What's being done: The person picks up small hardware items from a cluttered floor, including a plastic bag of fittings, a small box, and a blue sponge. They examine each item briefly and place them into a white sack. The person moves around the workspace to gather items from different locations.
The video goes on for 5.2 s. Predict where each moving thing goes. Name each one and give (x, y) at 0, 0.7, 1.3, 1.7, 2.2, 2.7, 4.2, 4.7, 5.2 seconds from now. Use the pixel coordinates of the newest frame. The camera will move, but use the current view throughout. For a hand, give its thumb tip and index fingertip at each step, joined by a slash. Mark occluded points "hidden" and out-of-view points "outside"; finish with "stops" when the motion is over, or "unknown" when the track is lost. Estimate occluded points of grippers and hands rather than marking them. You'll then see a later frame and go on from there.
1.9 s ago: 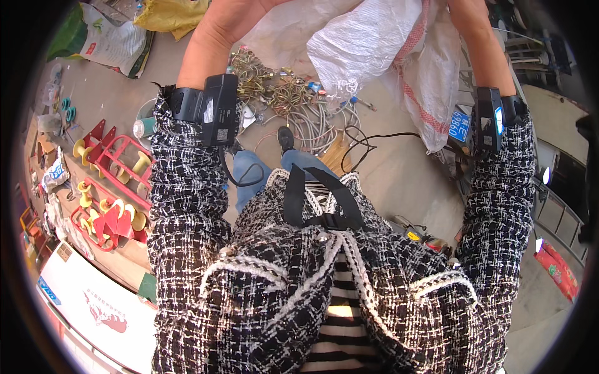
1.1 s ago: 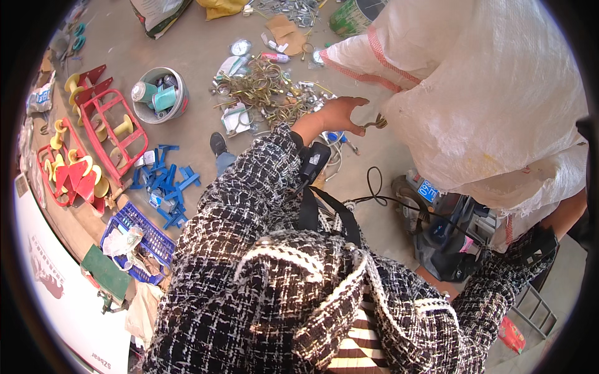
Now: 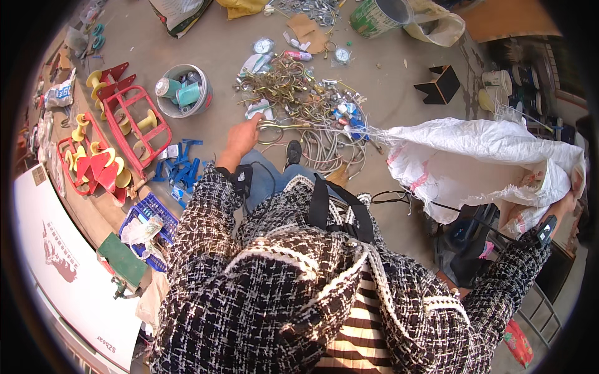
white woven sack with red stripes: (487, 168) (486, 179) (461, 171) (485, 148) (451, 80) (394, 83) (370, 220) (380, 220) (366, 216)
looped brass tube: (276, 124) (229, 129) (278, 148) stops
clear plastic bag of brass fittings: hidden hidden hidden hidden hidden hidden (277, 106) (282, 110) (282, 89)
left hand: (249, 128)/(253, 119) (226, 142)/(222, 134) (221, 153)/(219, 144) (207, 165)/(204, 157) (181, 146)/(180, 140) (192, 127)/(194, 121) (274, 108)/(269, 100) (282, 116)/(278, 113) (276, 93)/(276, 87)
right hand: (574, 183)/(572, 178) (542, 223)/(553, 211) (530, 213)/(540, 201) (553, 185)/(558, 175) (535, 96)/(540, 90) (497, 90)/(503, 96) (396, 249)/(397, 256) (398, 254)/(399, 260) (408, 255)/(410, 257)

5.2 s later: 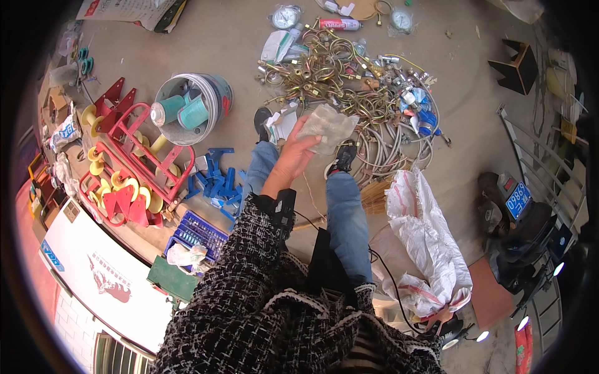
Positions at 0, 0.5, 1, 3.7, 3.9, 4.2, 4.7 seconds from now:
white woven sack with red stripes: (426, 245) (457, 234) (465, 232) hidden (481, 201) stops
clear plastic bag of brass fittings: (328, 128) (268, 192) (230, 308) (163, 363) (165, 369) (172, 373) (148, 331)
left hand: (319, 137)/(317, 118) (260, 202)/(264, 144) (222, 306)/(211, 237) (184, 336)/(188, 361) (193, 346)/(194, 369) (197, 348)/(201, 373) (149, 323)/(125, 280)
right hand: (455, 299)/(457, 297) (467, 298)/(471, 293) (479, 294)/(485, 287) unknown

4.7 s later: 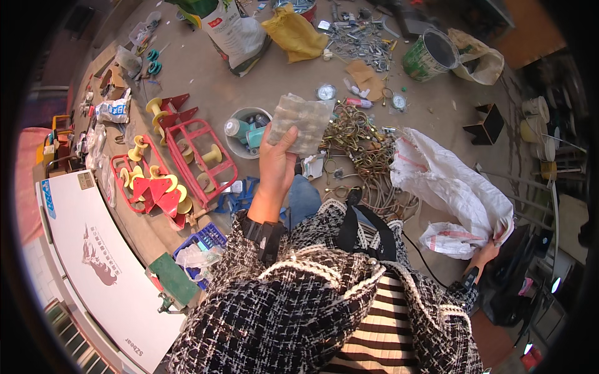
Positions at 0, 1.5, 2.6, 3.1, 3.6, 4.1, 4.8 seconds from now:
white woven sack with red stripes: (453, 194) (453, 194) (455, 191) (468, 166) (450, 91) (385, 19) outside
clear plastic bag of brass fittings: (300, 123) (301, 121) (280, 127) (253, 151) (193, 150) (191, 119) (188, 61)
left hand: (294, 129)/(288, 113) (292, 137)/(291, 120) (266, 135)/(276, 124) (242, 158)/(249, 151) (186, 154)/(192, 150) (184, 123)/(189, 120) (180, 64)/(184, 64)
right hand: (491, 238)/(495, 236) (492, 237)/(495, 235) (498, 231)/(501, 228) (516, 208)/(520, 200) (517, 122)/(522, 118) (447, 18)/(453, 17) outside

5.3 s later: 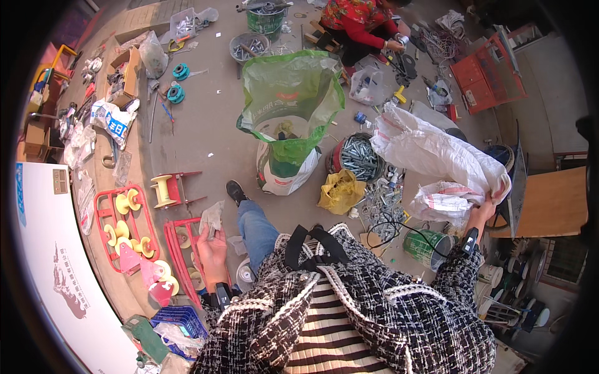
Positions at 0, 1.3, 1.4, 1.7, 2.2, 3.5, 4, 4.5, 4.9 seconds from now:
white woven sack with red stripes: (442, 164) (343, 35) (340, 33) (315, 7) outside (370, 46) (406, 109) (376, 129) (400, 156)
clear plastic bag of brass fittings: (212, 219) (158, 30) (160, 26) (166, 5) (163, 5) outside outside outside outside
left hand: (205, 226)/(206, 218) (153, 30)/(156, 32) (155, 26)/(158, 28) (161, 4)/(165, 7) (157, 5)/(160, 7) outside outside outside outside
right hand: (487, 190)/(492, 188) outside outside outside outside outside (423, 81)/(431, 101) (402, 166)/(404, 184) (463, 171)/(463, 173)

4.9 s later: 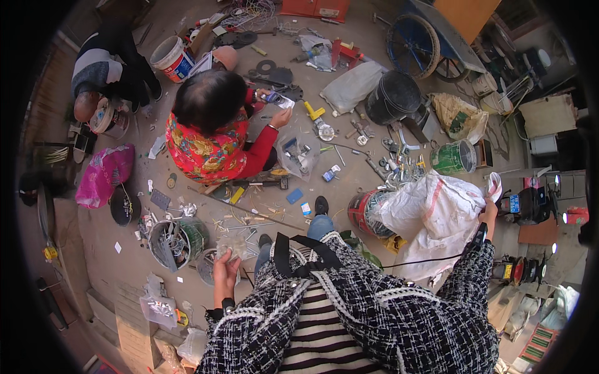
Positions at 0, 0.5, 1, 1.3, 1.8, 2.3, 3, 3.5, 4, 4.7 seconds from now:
white woven sack with red stripes: (435, 217) (445, 13) (366, 23) stops
clear plastic bag of brass fittings: (234, 246) (274, 243) (283, 246) (274, 247) (253, 264) (254, 270) (296, 278) (304, 264) (298, 228) (290, 252)
small blue box: (278, 99) (278, 99) (278, 99) (278, 99) (278, 99) (278, 99) (278, 99) (309, 124) (337, 117) (286, 229)
left hand: (228, 252)/(226, 246) (271, 250)/(268, 245) (280, 251)/(277, 245) (272, 252)/(267, 247) (250, 270)/(247, 264) (243, 277)/(247, 269) (273, 287)/(283, 272) (280, 273)/(285, 262) (271, 221)/(281, 216) (274, 232)/(280, 225)
right hand: (485, 198)/(484, 196) (483, 3)/(494, 3) (437, 76)/(436, 69) (417, 153)/(413, 148) (367, 199)/(362, 193) (324, 156)/(324, 148) (306, 119)/(308, 116) (312, 126)/(315, 123) (343, 115)/(335, 112) (302, 224)/(291, 211)

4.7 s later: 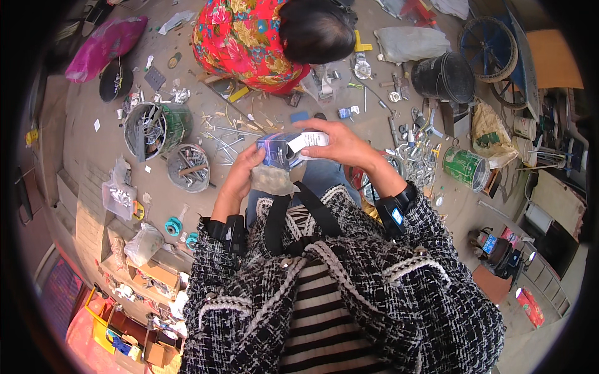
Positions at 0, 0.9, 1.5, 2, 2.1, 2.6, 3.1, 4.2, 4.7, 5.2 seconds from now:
clear plastic bag of brass fittings: (273, 180) (311, 197) (327, 203) (322, 199) (324, 193) (329, 193) (325, 193) (330, 202) (331, 198) (335, 199)
small blue box: (281, 150) (323, 169) (344, 177) (330, 173) (325, 161) (323, 155) (315, 149) (323, 161) (324, 162) (327, 165)
left hand: (263, 148)/(273, 140) (294, 160)/(309, 156) (311, 166)/(326, 161) (298, 164)/(317, 159) (297, 161)/(318, 155) (300, 161)/(320, 151) (296, 159)/(310, 150) (306, 171)/(325, 165) (317, 173)/(320, 158) (314, 172)/(328, 165)
right hand: (304, 151)/(296, 128) (343, 174)/(340, 156) (363, 161)/(361, 156) (359, 141)/(347, 134) (367, 131)/(348, 117) (340, 142)/(326, 122) (326, 154)/(321, 125) (337, 170)/(331, 135) (338, 170)/(331, 137) (343, 166)/(332, 148)

